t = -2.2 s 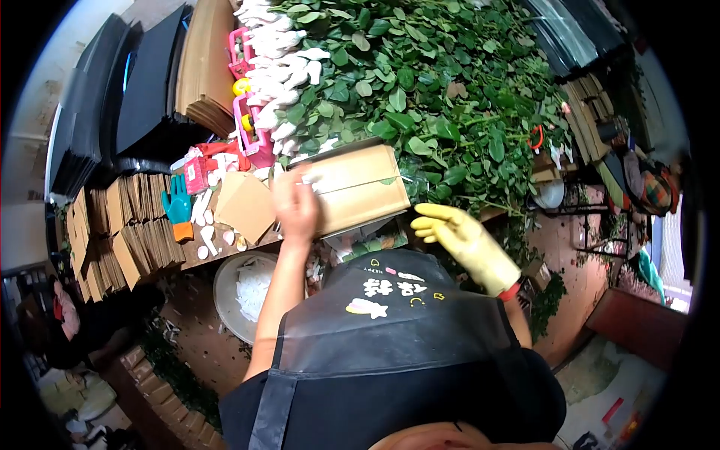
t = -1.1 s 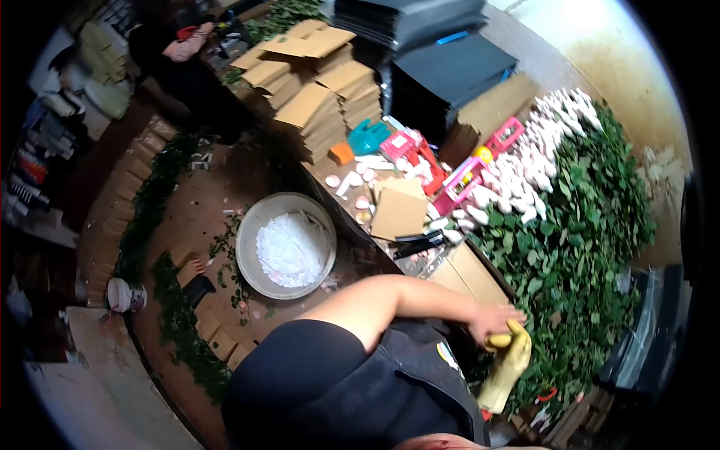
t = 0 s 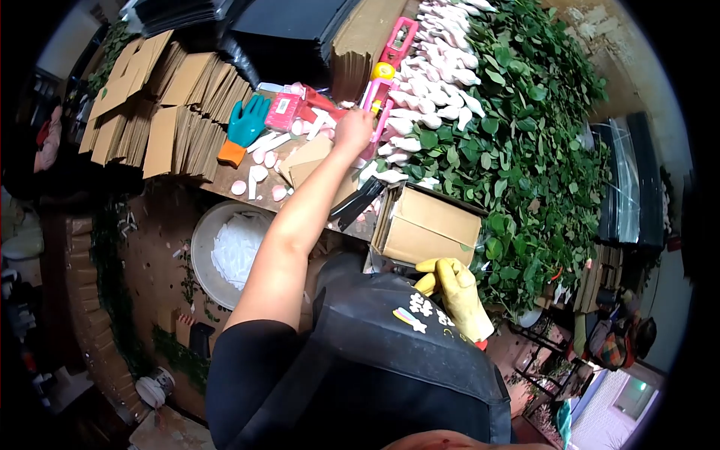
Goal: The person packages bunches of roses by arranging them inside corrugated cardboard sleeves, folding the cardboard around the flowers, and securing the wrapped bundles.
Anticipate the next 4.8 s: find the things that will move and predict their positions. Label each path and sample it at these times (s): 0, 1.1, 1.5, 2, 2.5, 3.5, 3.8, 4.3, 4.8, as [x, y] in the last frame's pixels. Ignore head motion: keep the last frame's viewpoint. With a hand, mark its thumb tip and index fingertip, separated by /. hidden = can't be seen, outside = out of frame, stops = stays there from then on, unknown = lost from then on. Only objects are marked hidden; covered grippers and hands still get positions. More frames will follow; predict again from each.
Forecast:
cardboard-wrapped rose bunch: [431, 228] [431, 228] [431, 228] [431, 228] [431, 228] [447, 240] [434, 232] [435, 223] [466, 242]
left hand: [373, 112]/[366, 119] [381, 164]/[365, 158] [365, 147]/[364, 158] [374, 146]/[367, 157] [453, 205]/[457, 197] [411, 215]/[411, 198] [355, 233]/[368, 251] [359, 222]/[362, 230] [430, 195]/[464, 206]
right hand: [440, 261]/[421, 268] [446, 259]/[428, 266] [398, 206]/[378, 208] [357, 219]/[356, 227] [467, 294]/[446, 299] [454, 301]/[452, 296] [415, 283]/[413, 256] [368, 253]/[385, 239] [518, 316]/[493, 328]

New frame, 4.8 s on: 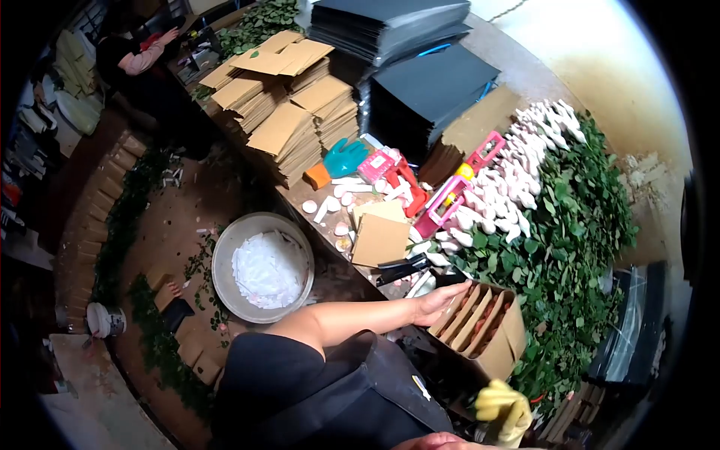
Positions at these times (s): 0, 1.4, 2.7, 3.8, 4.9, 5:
cardboard-wrapped rose bunch: [481, 328] outside outside outside hidden hidden
left hand: [471, 279]/[492, 298] outside [408, 446]/[409, 440] [426, 417]/[426, 409] [425, 399]/[420, 395] [434, 407]/[428, 401]
right hand: [509, 394]/[483, 401] outside outside outside/[417, 449] [452, 411]/[449, 409] [454, 425]/[452, 422]

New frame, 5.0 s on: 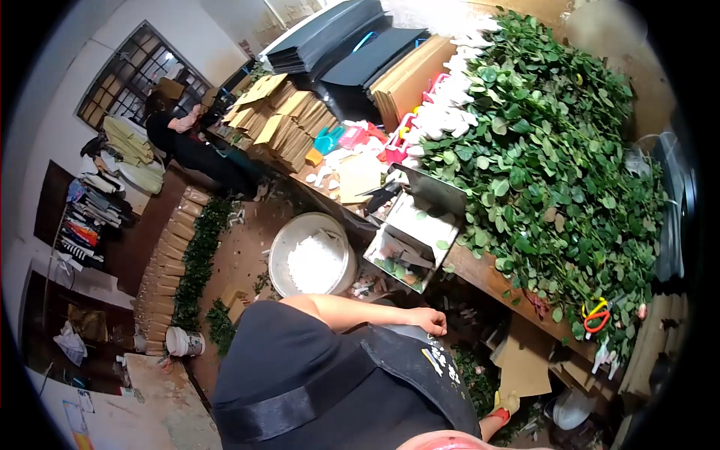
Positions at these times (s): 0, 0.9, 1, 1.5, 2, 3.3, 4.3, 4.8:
long corrugated cardboard sleeve: [525, 358] [549, 398] [555, 401] [590, 299] [544, 351] [414, 221] [429, 219] [447, 217]
small cardboard square: [360, 180] [360, 180] [360, 180] [360, 180] [360, 180] [360, 180] [360, 180] [345, 180]
left hand: [444, 335]/[442, 331] [542, 349]/[557, 317] [509, 328]/[514, 313] [528, 312]/[547, 285] [524, 347]/[533, 340] [380, 214]/[370, 217] [412, 242]/[431, 211] [419, 223]/[431, 206]
right hand: [511, 391]/[510, 389] outside outside outside/[582, 447] [578, 388]/[645, 336] [413, 170]/[418, 167] [382, 222]/[385, 202] [349, 174]/[344, 155]

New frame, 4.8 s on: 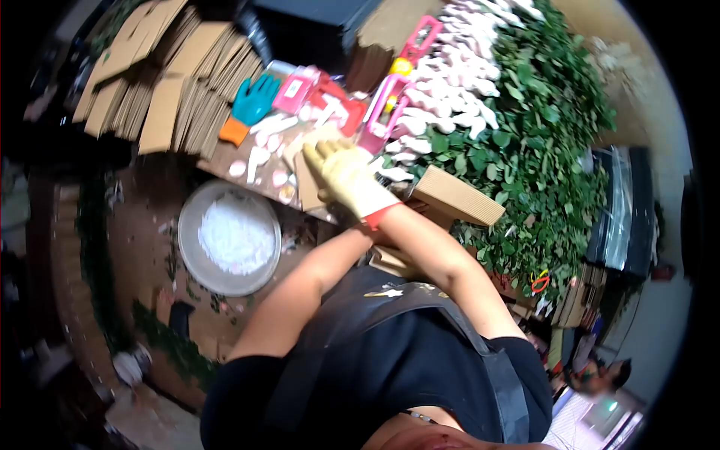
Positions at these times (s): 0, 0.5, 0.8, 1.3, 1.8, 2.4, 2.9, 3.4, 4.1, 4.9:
long corrugated cardboard sleeve: [433, 211] [441, 212] [418, 222] [420, 216] [422, 221] [420, 224] [418, 231] [423, 222] stops
small cardboard square: [312, 182] [349, 171] [413, 226] [414, 243] [428, 233] [429, 238] [441, 243] [441, 243] [441, 243] hidden
rose with white bud net: hidden hidden hidden hidden hidden [480, 192] [471, 230] [433, 256] [435, 257] [426, 257]
rose with white bud net: hidden hidden hidden hidden hidden hidden hidden hidden [529, 184] [440, 251]
left hand: [416, 233]/[423, 207] [421, 232]/[428, 215] [398, 241]/[402, 223] [402, 234]/[403, 227] [397, 249]/[411, 235] [394, 248]/[411, 234] [398, 253]/[415, 223] [403, 250]/[407, 239] [401, 251]/[408, 241] [406, 249]/[415, 233]
right hand: [324, 179]/[313, 150] [390, 189]/[388, 180] [424, 225]/[420, 229] [423, 224]/[425, 231] [495, 228]/[495, 226] [533, 221]/[529, 211] [529, 264]/[532, 244] [504, 255]/[512, 245] [560, 232]/[563, 219] [490, 245]/[491, 242]

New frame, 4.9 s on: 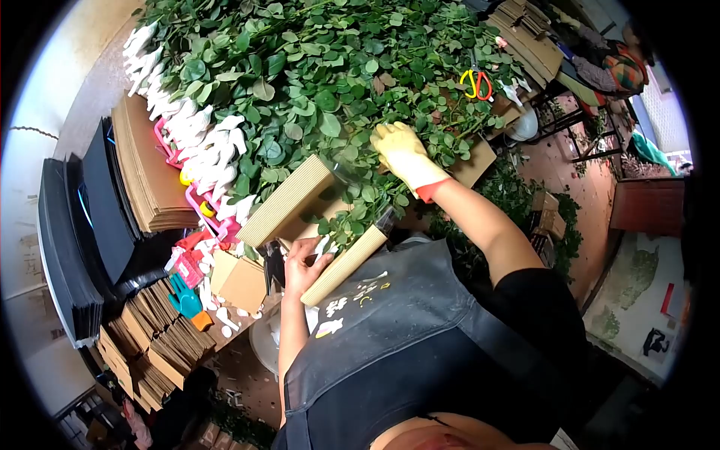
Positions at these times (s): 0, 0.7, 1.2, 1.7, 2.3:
rose with white bud net: hidden hidden hidden [299, 123] [345, 202]
left hand: [328, 256]/[320, 238] [318, 244]/[291, 227] [318, 245]/[306, 231] stops
right hand: [383, 150]/[381, 145] [385, 180]/[380, 179] [334, 151]/[331, 141] [346, 91]/[336, 89] [331, 124]/[323, 121]

